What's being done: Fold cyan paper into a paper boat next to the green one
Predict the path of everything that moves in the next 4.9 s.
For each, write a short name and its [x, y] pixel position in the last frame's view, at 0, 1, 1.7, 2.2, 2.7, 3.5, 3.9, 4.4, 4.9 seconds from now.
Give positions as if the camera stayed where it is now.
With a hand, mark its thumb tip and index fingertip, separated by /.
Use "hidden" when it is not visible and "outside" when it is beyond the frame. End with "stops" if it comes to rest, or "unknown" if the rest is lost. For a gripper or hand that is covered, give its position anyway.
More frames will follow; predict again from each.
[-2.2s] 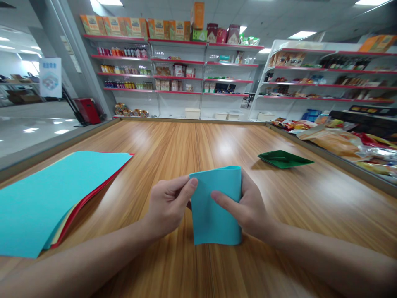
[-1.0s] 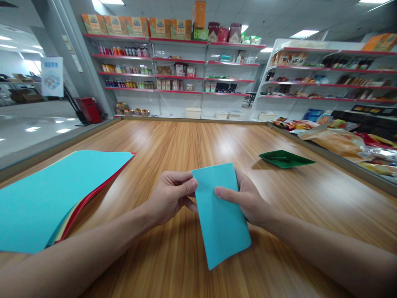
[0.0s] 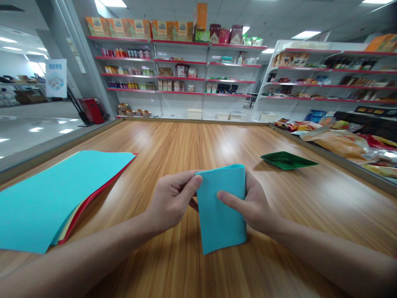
folded cyan paper: [222, 209] [224, 214] [203, 236] [209, 183] [211, 187] stops
left hand: [204, 179]/[206, 199] [205, 176]/[209, 190] [207, 198]/[192, 209] [193, 167]/[192, 174] [197, 172]/[196, 178] [194, 173]/[193, 185] [195, 173]/[192, 187] stops
right hand: [219, 193]/[224, 178] [218, 187]/[215, 176] [216, 191]/[211, 189] [227, 172]/[222, 172] [226, 175]/[224, 175] stops

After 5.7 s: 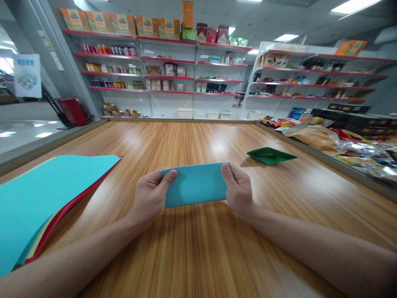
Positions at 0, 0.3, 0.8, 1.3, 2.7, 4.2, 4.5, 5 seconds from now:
folded cyan paper: [196, 185] [196, 184] [196, 185] [196, 185] [195, 185] [195, 185] [188, 205] [185, 212]
left hand: [175, 173]/[177, 181] [176, 173]/[177, 181] [174, 172]/[174, 184] [175, 173]/[175, 182] [174, 173]/[170, 189] [174, 173]/[174, 182] [183, 189]/[178, 199] [188, 188]/[168, 201]
right hand: [225, 165]/[228, 183] [222, 166]/[226, 182] [221, 166]/[226, 183] [222, 166]/[226, 182] [220, 166]/[224, 181] [220, 167]/[221, 180] [209, 174]/[214, 188] [203, 175]/[200, 186]

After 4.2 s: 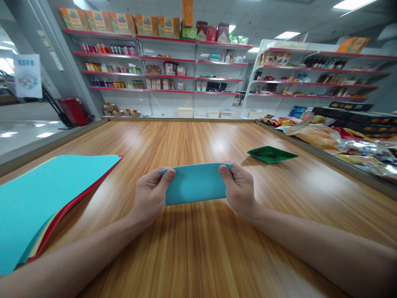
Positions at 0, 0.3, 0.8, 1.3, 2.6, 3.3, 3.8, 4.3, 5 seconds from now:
folded cyan paper: [196, 184] [188, 204] [186, 211] [193, 200] [189, 192] [186, 186] [187, 183] [185, 183] [191, 190]
left hand: [174, 172]/[175, 181] [184, 188]/[179, 198] [189, 187]/[168, 200] [188, 181]/[180, 198] [183, 176]/[182, 188] [178, 174]/[175, 186] [174, 171]/[171, 186] [171, 170]/[167, 187] [177, 173]/[172, 189]
right hand: [221, 166]/[222, 179] [210, 173]/[214, 187] [204, 174]/[201, 185] [210, 166]/[207, 179] [205, 179]/[201, 199] [200, 191]/[204, 225] [195, 200]/[206, 234] [193, 214]/[211, 244] [198, 202]/[209, 224]

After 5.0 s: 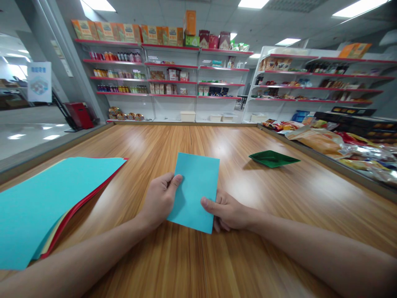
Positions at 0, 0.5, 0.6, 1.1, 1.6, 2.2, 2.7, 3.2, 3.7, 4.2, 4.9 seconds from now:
folded cyan paper: [195, 191] [197, 196] [197, 196] [196, 198] [196, 201] [195, 201] [195, 202] [190, 222] [190, 215] [189, 211] [185, 203]
left hand: [182, 176]/[177, 191] [185, 178]/[177, 193] [185, 178]/[177, 193] [186, 180]/[176, 194] [188, 182]/[181, 196] [188, 181]/[178, 194] [188, 182]/[181, 195] [187, 181]/[186, 194] [183, 175]/[176, 194] [179, 172]/[171, 192] [175, 170]/[169, 189]
right hand: [202, 202]/[212, 223] [206, 202]/[213, 213] [207, 201]/[216, 214] [209, 191]/[221, 209] [213, 180]/[223, 202] [217, 170]/[224, 195] [217, 171]/[224, 195] [210, 182]/[219, 206] [208, 183]/[216, 211] [203, 196]/[212, 222] [198, 209]/[209, 236]

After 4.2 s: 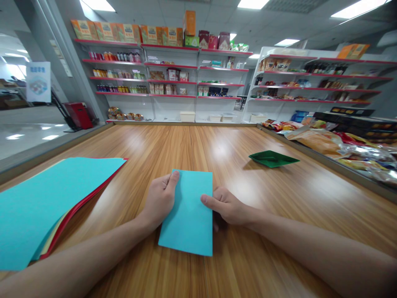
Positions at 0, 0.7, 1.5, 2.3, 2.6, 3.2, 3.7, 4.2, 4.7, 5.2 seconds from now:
folded cyan paper: [189, 211] [185, 203] [184, 200] [183, 197] [188, 180] [192, 185] [196, 196] [189, 213] [189, 217] [187, 218]
left hand: [179, 172]/[172, 192] [175, 171]/[169, 189] [173, 169]/[167, 187] [172, 168]/[167, 185] [178, 170]/[175, 183] [181, 174]/[177, 186] [189, 180]/[187, 187] [187, 180]/[184, 192] [189, 182]/[183, 195] [183, 176]/[178, 193]
right hand: [203, 197]/[213, 222] [199, 210]/[209, 236] [198, 218]/[210, 243] [196, 218]/[208, 237] [197, 198]/[209, 219] [199, 197]/[214, 218] [208, 181]/[216, 204] [208, 179]/[217, 204] [211, 178]/[219, 204] [206, 185]/[214, 214]

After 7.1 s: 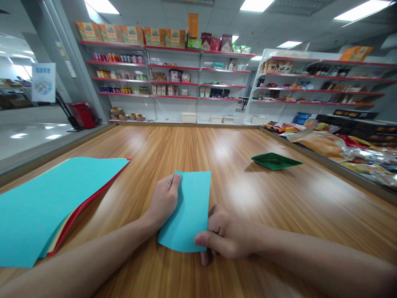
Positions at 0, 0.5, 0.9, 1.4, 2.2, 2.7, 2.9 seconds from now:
folded cyan paper: [188, 211] [188, 209] [190, 209] [195, 218] [189, 229] [187, 223] [200, 249]
left hand: [181, 175]/[176, 190] [178, 173]/[176, 189] [180, 173]/[177, 190] [185, 179]/[179, 195] [189, 180]/[180, 195] [182, 177]/[176, 192] [192, 185]/[191, 195]
right hand: [197, 244]/[208, 268] [197, 256]/[206, 268] [197, 230]/[223, 256] [209, 187]/[220, 210] [211, 182]/[217, 207] [206, 194]/[215, 222] [204, 205]/[224, 232]

